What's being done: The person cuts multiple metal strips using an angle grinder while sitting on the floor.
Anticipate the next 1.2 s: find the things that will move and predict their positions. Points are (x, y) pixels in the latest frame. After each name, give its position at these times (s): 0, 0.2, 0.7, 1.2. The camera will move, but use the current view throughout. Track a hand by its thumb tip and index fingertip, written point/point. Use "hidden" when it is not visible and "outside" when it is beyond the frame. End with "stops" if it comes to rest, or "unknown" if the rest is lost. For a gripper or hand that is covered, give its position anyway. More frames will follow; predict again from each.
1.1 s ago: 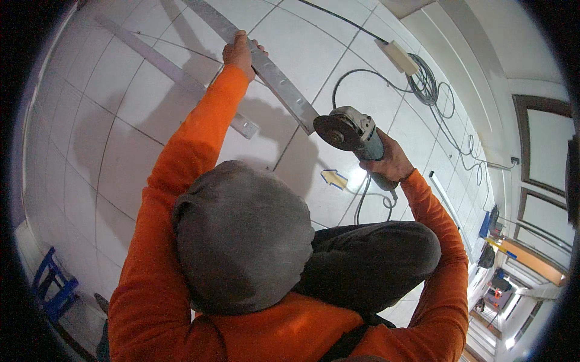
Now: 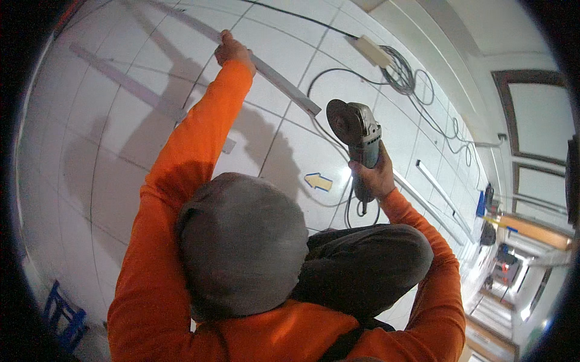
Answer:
angle grinder: (360, 145) (368, 154) stops
long metal strip: (234, 49) (248, 50) (249, 52) (244, 55)
left hand: (228, 29)/(237, 40) (241, 36)/(251, 45) (243, 39)/(250, 50) (233, 41)/(245, 46)
right hand: (351, 164)/(361, 142) (357, 167)/(371, 151) stops

